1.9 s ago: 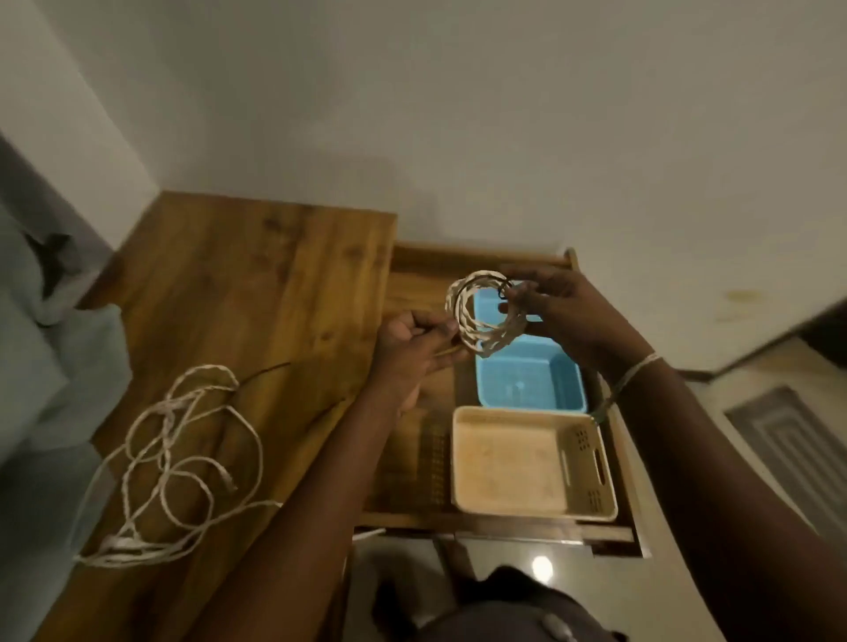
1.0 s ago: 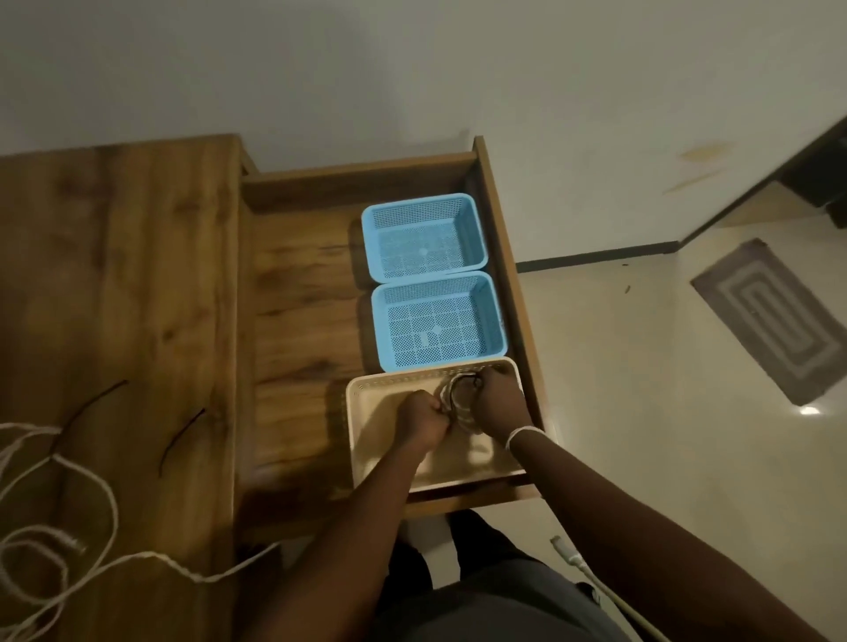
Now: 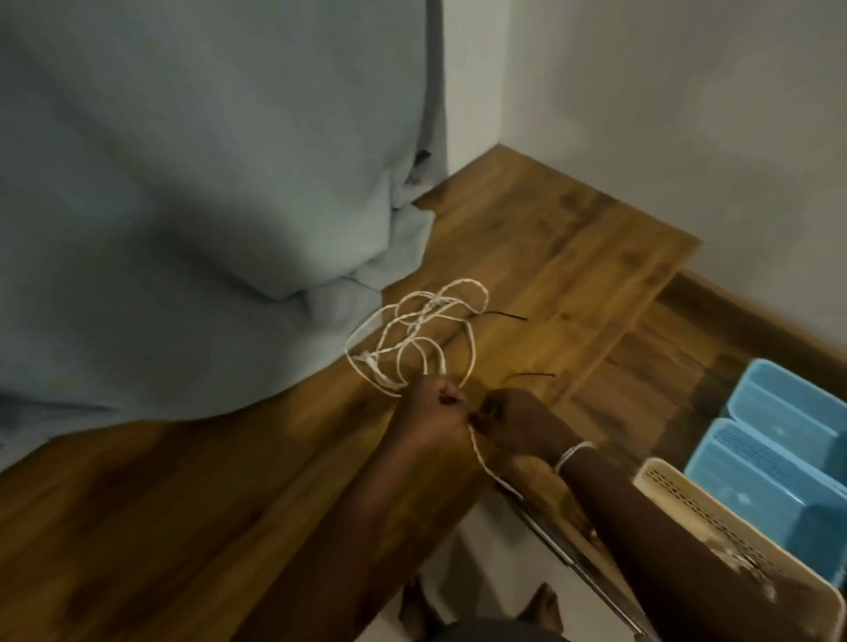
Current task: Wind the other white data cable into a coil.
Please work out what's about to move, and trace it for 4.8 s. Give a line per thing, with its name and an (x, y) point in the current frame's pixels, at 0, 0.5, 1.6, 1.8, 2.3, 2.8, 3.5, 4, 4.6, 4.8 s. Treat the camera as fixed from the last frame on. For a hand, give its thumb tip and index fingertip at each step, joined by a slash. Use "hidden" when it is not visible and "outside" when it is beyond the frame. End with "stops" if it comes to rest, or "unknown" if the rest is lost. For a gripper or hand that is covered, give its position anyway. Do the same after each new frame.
white twisted data cable: (426, 324) (373, 338) (396, 281) (399, 260) (388, 201) (384, 86) (394, 149) (344, 82) (356, 146) (355, 114)
left hand: (462, 407)/(464, 407) (415, 464)/(413, 448) (348, 192)/(387, 216) (322, 108)/(374, 146) (334, 149)/(323, 166) outside/(332, 57) (354, 141)/(350, 198) outside (350, 123)/(362, 179) (324, 37)/(331, 88)
right hand: (472, 415)/(486, 423) (410, 406)/(413, 430) (403, 196)/(389, 196) (397, 189)/(388, 205) (411, 211)/(394, 203) (402, 128)/(406, 140) (414, 139)/(404, 136) (375, 208)/(364, 179) (417, 121)/(412, 129) (398, 164)/(386, 156)

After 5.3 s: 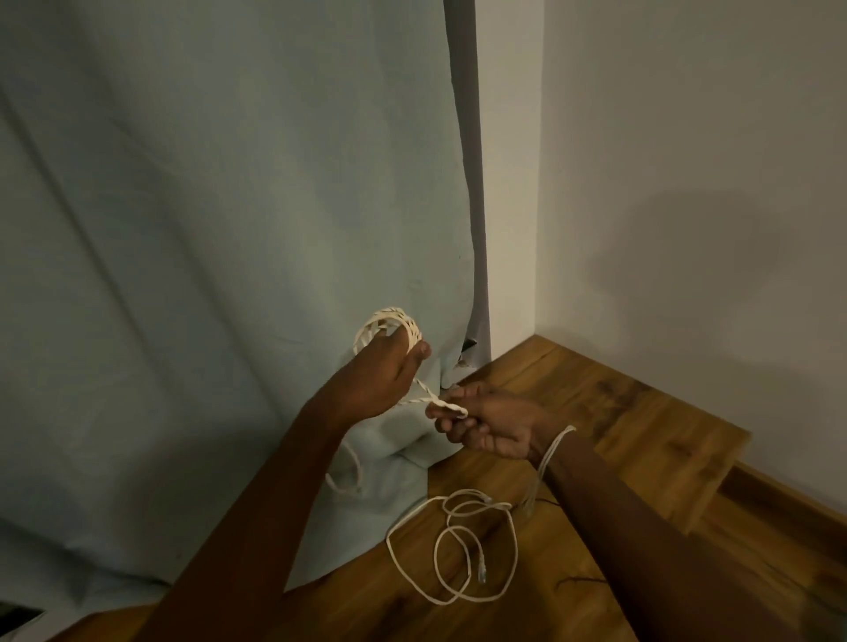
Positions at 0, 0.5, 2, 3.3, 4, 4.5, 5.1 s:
white twisted data cable: (393, 338) (397, 329) (420, 366) (410, 379) (404, 351) (384, 348) (412, 369)
left hand: (425, 343)/(414, 359) (430, 347)/(419, 352) (416, 333)/(447, 356) (412, 352)/(395, 395) (373, 307)/(396, 363) (348, 308)/(378, 356) (399, 335)/(416, 371)
right hand: (437, 406)/(423, 417) (463, 375)/(452, 370) (442, 329)/(442, 340) (472, 360)/(436, 335) (419, 311)/(401, 284) (396, 327)/(380, 308) (413, 345)/(402, 326)

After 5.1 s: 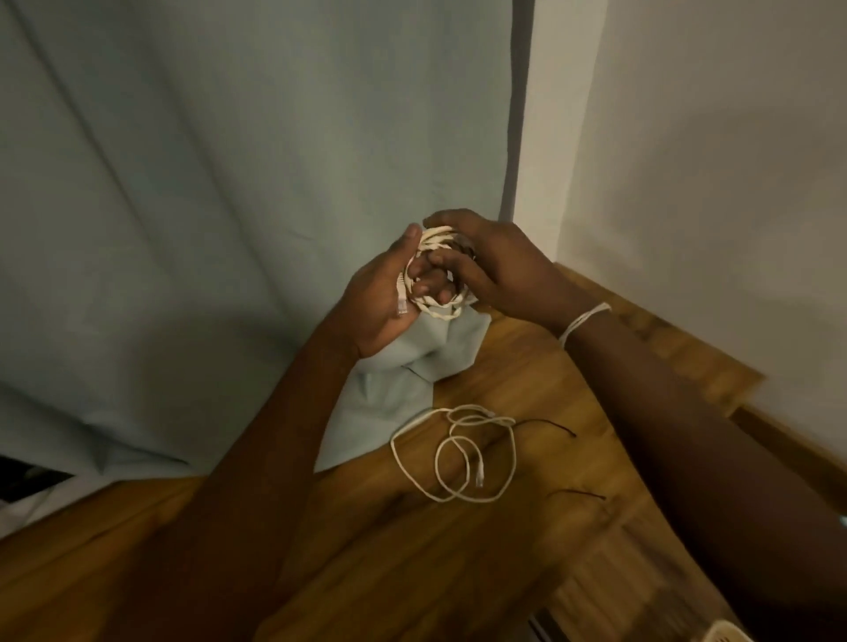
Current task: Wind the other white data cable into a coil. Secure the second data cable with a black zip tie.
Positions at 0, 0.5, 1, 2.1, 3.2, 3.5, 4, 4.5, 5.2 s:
white twisted data cable: (437, 271) (486, 302) (467, 335) (471, 308) (470, 302) (465, 298) (463, 301) (459, 309) (479, 296)
black zip tie: (545, 422) (545, 422) (545, 422) (477, 305) (436, 273) (432, 273) (425, 273) (428, 270) (479, 269)
left hand: (424, 231)/(443, 270) (488, 260)/(502, 297) (442, 301)/(456, 330) (445, 280)/(460, 292) (433, 274)/(436, 278) (433, 281)/(441, 293) (429, 280)/(427, 282) (430, 277)/(432, 278) (469, 276)/(475, 271)
right hand: (439, 244)/(428, 223) (491, 298)/(486, 266) (528, 397)/(524, 387) (488, 312)/(492, 326) (461, 303)/(455, 303) (461, 297)/(457, 294) (454, 305)/(452, 302) (495, 298)/(487, 281) (490, 263)/(487, 253)

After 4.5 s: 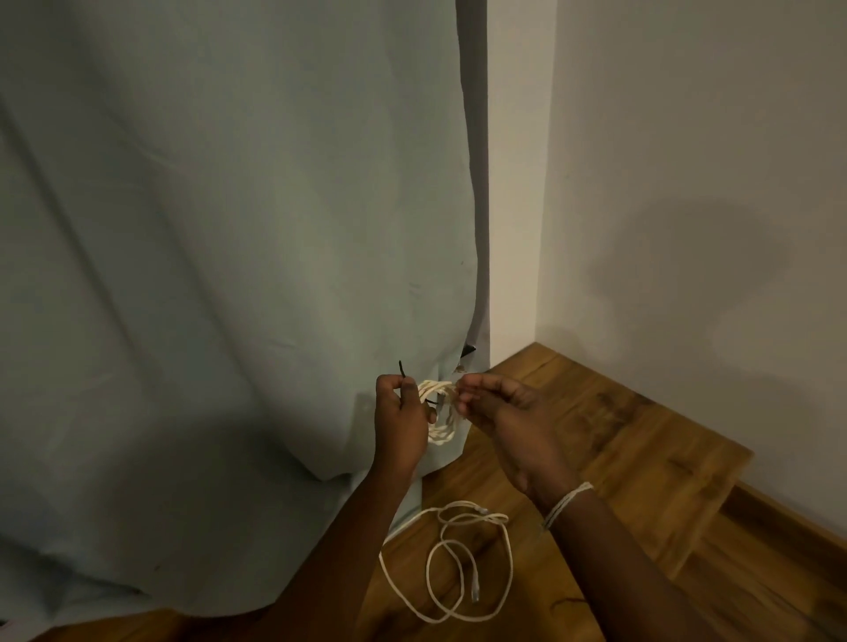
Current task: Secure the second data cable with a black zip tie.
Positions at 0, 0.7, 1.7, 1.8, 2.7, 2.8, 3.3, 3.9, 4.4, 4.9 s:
white twisted data cable: (438, 410) (456, 398) (434, 392) (435, 390) (449, 421) (449, 423) (463, 428) (491, 445) (484, 457) (486, 444)
black zip tie: (405, 376) (452, 376) (448, 369) (448, 367) (464, 372) (463, 371) (474, 381) (477, 392) (484, 402) (486, 397)
left hand: (409, 379)/(411, 379) (444, 380)/(450, 373) (446, 370)/(446, 362) (445, 369)/(446, 360) (454, 375)/(459, 372) (450, 379)/(456, 379) (463, 390)/(474, 391) (487, 409)/(488, 390) (480, 422)/(475, 430) (493, 423)/(483, 399)
right hand: (471, 400)/(463, 382) (463, 367)/(460, 357) (466, 367)/(455, 361) (465, 365)/(455, 360) (477, 358)/(469, 368) (491, 346)/(479, 354) (502, 327)/(483, 348) (491, 354)/(475, 365) (502, 349)/(485, 369) (511, 365)/(488, 359)

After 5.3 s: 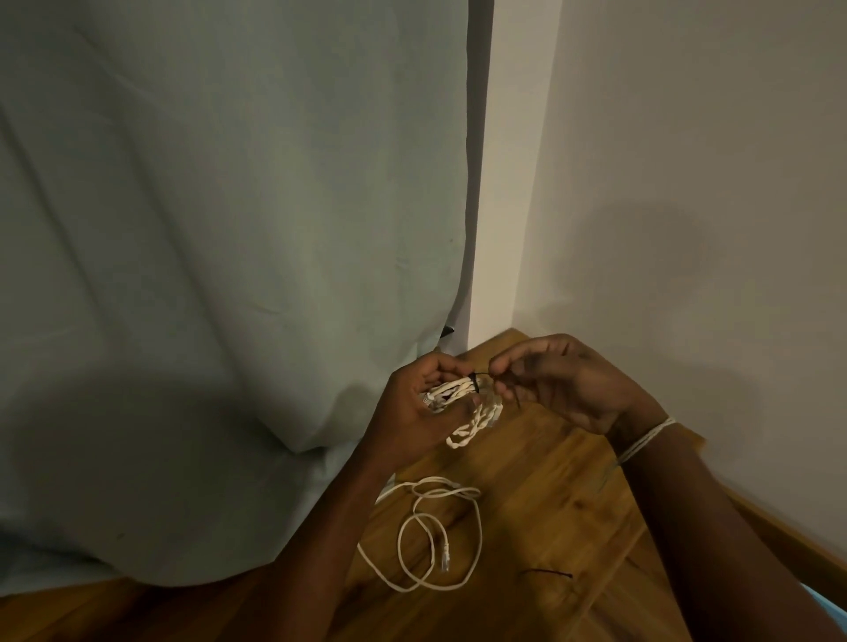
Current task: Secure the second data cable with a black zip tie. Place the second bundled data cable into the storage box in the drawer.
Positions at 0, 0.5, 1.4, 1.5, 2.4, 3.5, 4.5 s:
white twisted data cable: (466, 408) (462, 398) (457, 399) (459, 398) (498, 397) outside outside
black zip tie: (482, 379) (484, 363) (473, 356) (474, 353) (504, 366) outside hidden
left hand: (478, 399)/(469, 370) (475, 390)/(468, 362) (471, 386)/(461, 355) (474, 386)/(464, 355) (470, 357)/(468, 363) (838, 607)/(832, 600) outside
right hand: (511, 367)/(492, 370) (504, 375)/(503, 360) (482, 364)/(484, 348) (482, 362)/(484, 348) (502, 372)/(490, 344) outside outside

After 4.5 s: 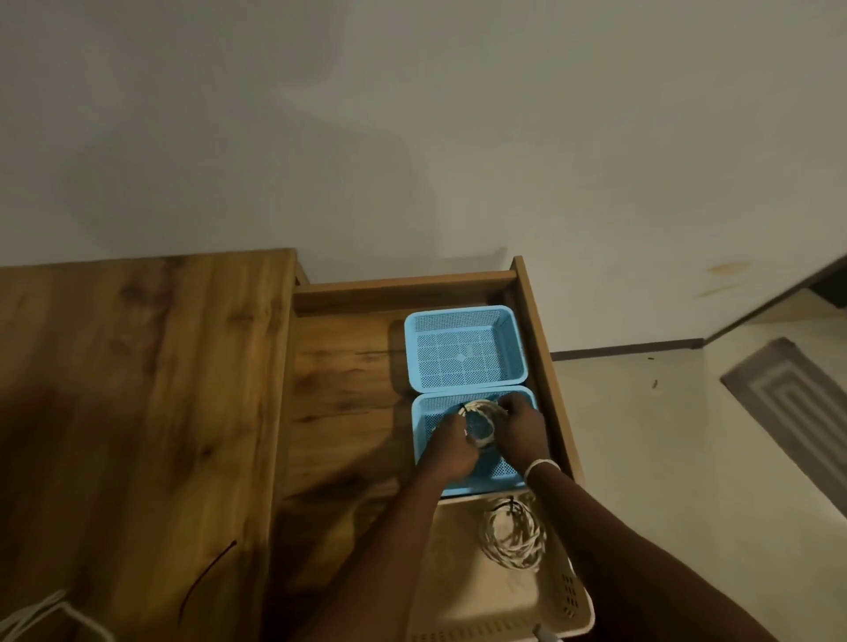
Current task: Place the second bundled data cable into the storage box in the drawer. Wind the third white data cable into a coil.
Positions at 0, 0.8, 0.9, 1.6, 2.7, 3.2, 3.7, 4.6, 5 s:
white twisted data cable: (482, 422) (453, 489) (453, 489) hidden hidden hidden hidden hidden hidden
smooth white data cable: (53, 616) (53, 616) (53, 616) (84, 636) outside outside outside outside outside
left hand: (469, 439)/(471, 429) (91, 595)/(83, 561) outside outside unknown
right hand: (497, 412)/(497, 415) (112, 540)/(114, 539) outside outside outside unknown

